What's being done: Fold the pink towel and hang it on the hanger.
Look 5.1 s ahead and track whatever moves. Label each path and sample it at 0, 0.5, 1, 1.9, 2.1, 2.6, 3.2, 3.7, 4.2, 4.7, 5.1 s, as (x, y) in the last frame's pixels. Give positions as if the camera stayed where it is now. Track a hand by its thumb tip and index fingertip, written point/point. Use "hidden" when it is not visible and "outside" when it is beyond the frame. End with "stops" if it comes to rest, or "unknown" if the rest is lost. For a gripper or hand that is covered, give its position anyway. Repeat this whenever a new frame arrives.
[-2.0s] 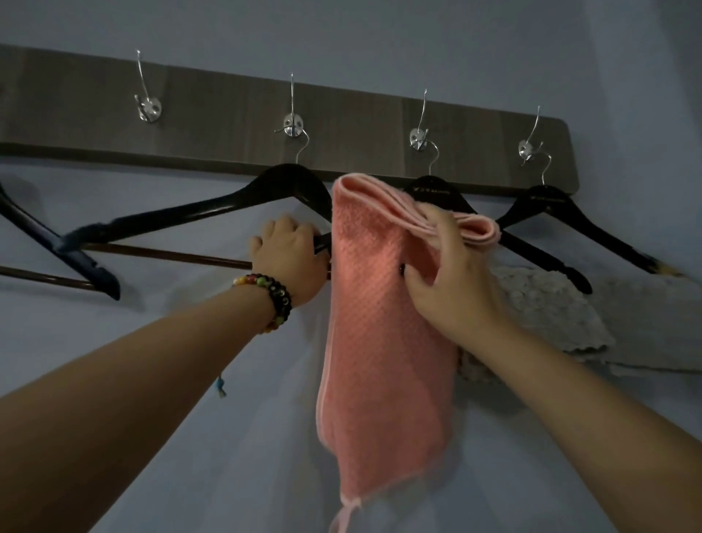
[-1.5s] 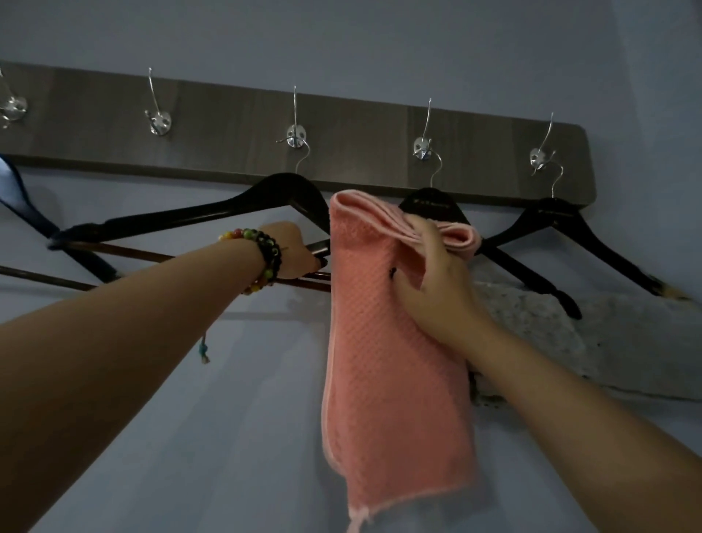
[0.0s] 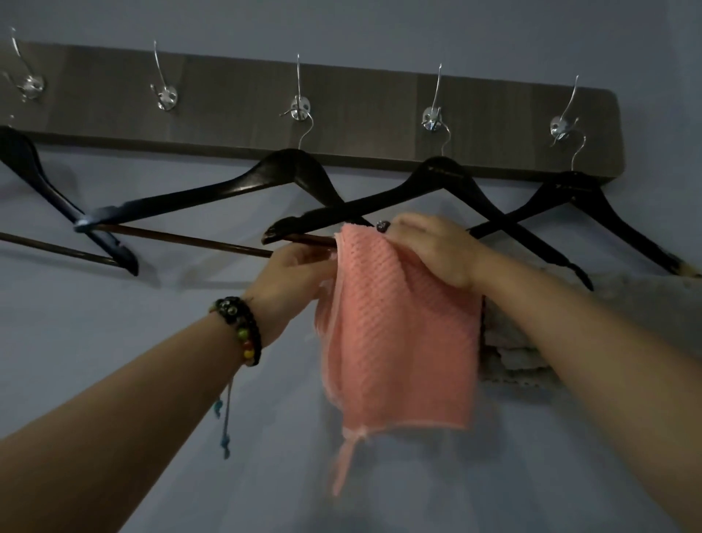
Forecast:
pink towel: (400, 330) (397, 330) (380, 314) (402, 319) (406, 316) (385, 329) (364, 329) (383, 324) stops
left hand: (346, 265)/(357, 255) (338, 299)/(343, 293) (320, 300)/(322, 289) (345, 297)/(354, 301) (343, 290)/(320, 278) (438, 249)/(420, 251) (423, 252)/(399, 267) (428, 254)/(403, 231) (393, 341)/(355, 243) unknown
right hand: (379, 226)/(386, 253) (373, 259)/(378, 252) (431, 286)/(449, 276) (452, 318)/(449, 318) (476, 296)/(493, 289) (468, 252)/(477, 276) (475, 252)/(476, 275) (530, 256)/(526, 220) (511, 382)/(521, 307) unknown

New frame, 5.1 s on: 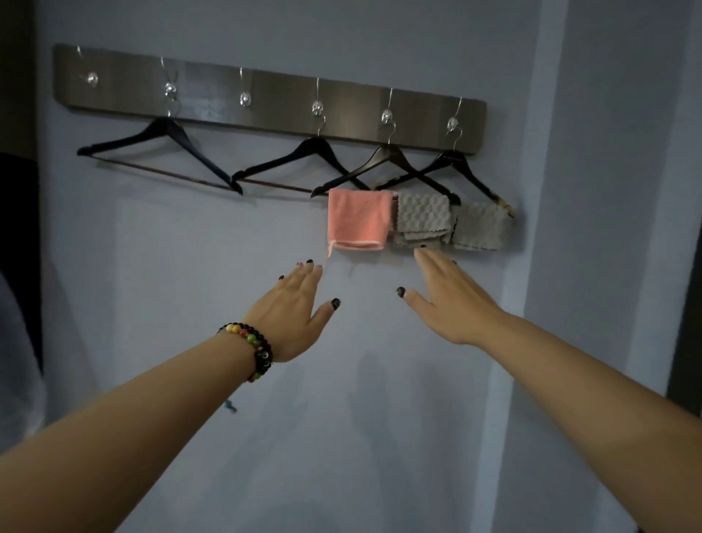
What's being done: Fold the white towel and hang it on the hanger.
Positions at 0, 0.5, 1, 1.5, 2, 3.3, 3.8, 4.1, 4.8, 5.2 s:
left hand: (334, 298)/(318, 261) (235, 458)/(220, 382) outside/(9, 482) outside outside outside outside outside (8, 516)/(11, 522) (3, 464)/(8, 477)
right hand: (403, 289)/(419, 248) (313, 447)/(334, 374) (125, 532)/(169, 455) outside/(30, 505) (37, 499)/(66, 458) outside outside outside (59, 497)/(81, 476) (29, 484)/(47, 456)

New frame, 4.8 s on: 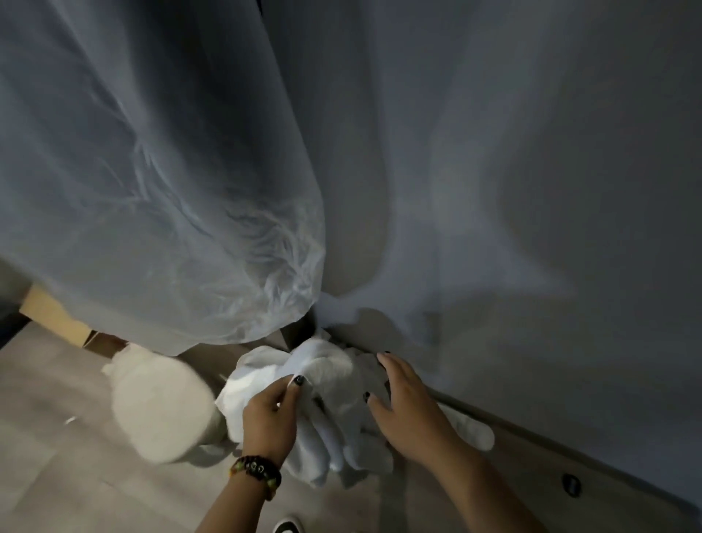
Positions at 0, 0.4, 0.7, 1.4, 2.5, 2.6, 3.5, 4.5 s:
white towel with gold logo: (318, 409) (328, 435) (325, 517) (325, 517) (336, 465) (335, 478) hidden hidden
left hand: (299, 379)/(309, 401) (295, 397)/(315, 434) (280, 393)/(309, 433) (303, 486)/(296, 477) (350, 477)/(348, 470) (348, 479)/(345, 476) outside unknown
right hand: (366, 388)/(379, 343) (352, 445)/(355, 365) (314, 470)/(311, 427) (346, 492)/(344, 472) (380, 491)/(379, 464) (382, 493)/(378, 464) outside unknown

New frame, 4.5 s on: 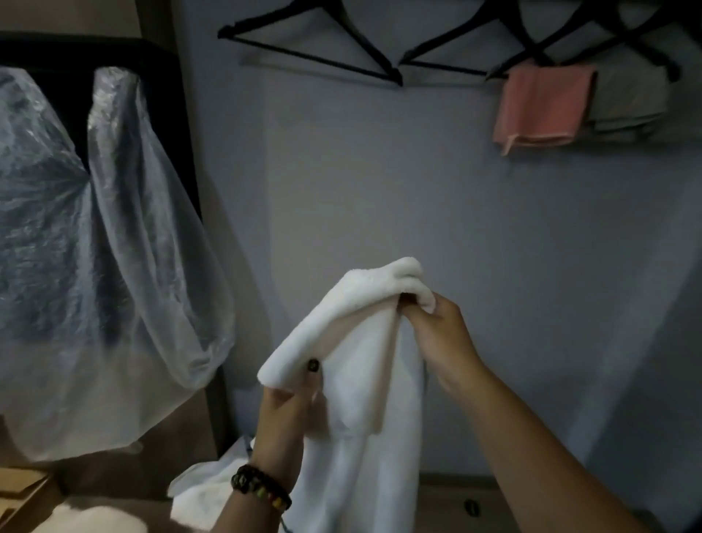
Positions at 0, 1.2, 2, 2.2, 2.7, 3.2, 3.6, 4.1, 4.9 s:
white towel with gold logo: (360, 385) outside outside outside outside outside (671, 405) outside (677, 414)
left hand: (322, 364)/(321, 352) (645, 356)/(629, 370) (553, 376)/(560, 374) (553, 401)/(568, 405) (604, 361)/(627, 369) (544, 393)/(539, 404) (477, 402)/(489, 405) (569, 347)/(574, 348) (508, 322)/(509, 328)
right hand: (399, 295)/(390, 301) (619, 417)/(619, 393) (666, 348)/(694, 367) (670, 347)/(675, 352) (653, 415)/(636, 393) (629, 334)/(630, 343) (633, 325)/(634, 337) (596, 382)/(588, 353) (595, 370)/(607, 385)

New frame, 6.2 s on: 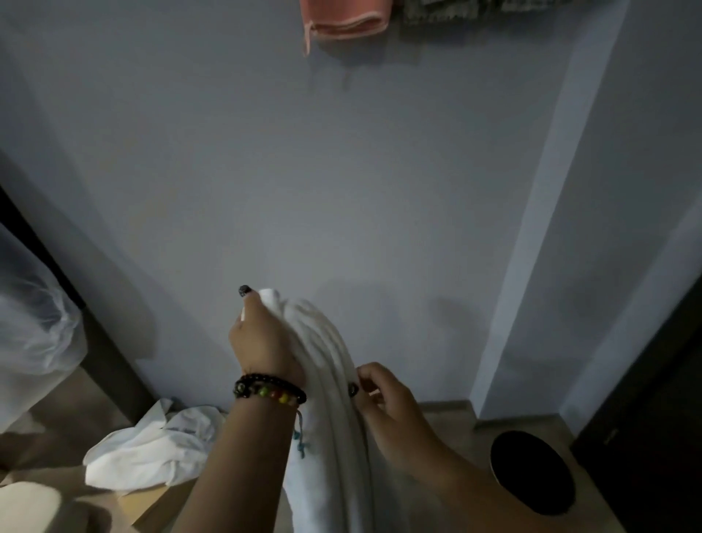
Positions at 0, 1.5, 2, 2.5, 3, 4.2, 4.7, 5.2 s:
white towel with gold logo: (327, 418) (335, 434) (336, 444) (361, 424) (360, 416) (365, 411) (389, 422) (393, 426)
left hand: (257, 293)/(279, 302) (223, 315)/(242, 327) (277, 301)/(317, 338) (272, 310)/(295, 334) (245, 308)/(286, 336) (248, 298)/(295, 316) (337, 299)/(346, 341) (309, 299)/(321, 338)
right hand: (350, 382)/(347, 392) (361, 361)/(382, 391) (313, 311)/(340, 337) (363, 328)/(397, 351) (387, 312)/(394, 331) (389, 308)/(424, 328) (346, 303)/(379, 325) (391, 343)/(402, 348)

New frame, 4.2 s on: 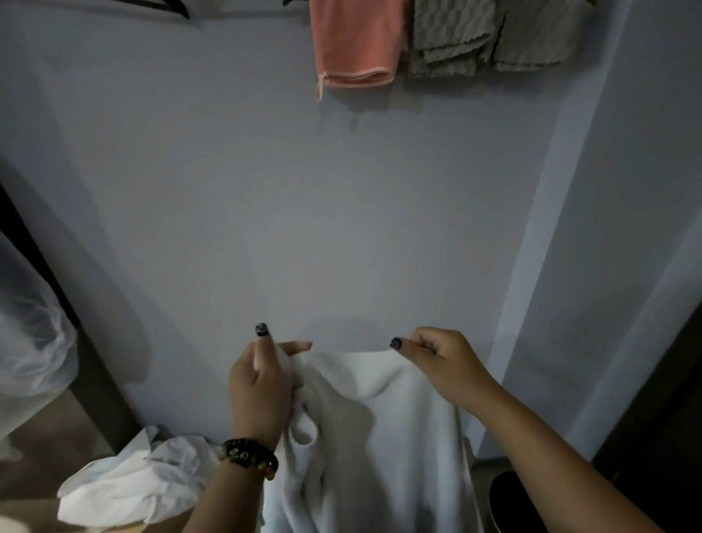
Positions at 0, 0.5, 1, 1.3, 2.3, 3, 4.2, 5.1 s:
white towel with gold logo: (367, 445) (392, 457) (394, 462) (384, 463) (385, 448) (384, 460) (371, 516) (363, 472)
left hand: (257, 327)/(300, 345) (342, 329)/(350, 372) (315, 328)/(325, 368) (298, 339)/(318, 370) (316, 317)/(325, 362) (291, 339)/(312, 365) (295, 374)/(302, 405) (346, 371)/(358, 361)
right hand: (393, 341)/(426, 361) (352, 335)/(383, 357) (393, 375)/(404, 381) (411, 371)/(403, 378) (356, 328)/(364, 333) (444, 388)/(446, 394) (418, 410)/(432, 424) (355, 366)/(372, 360)

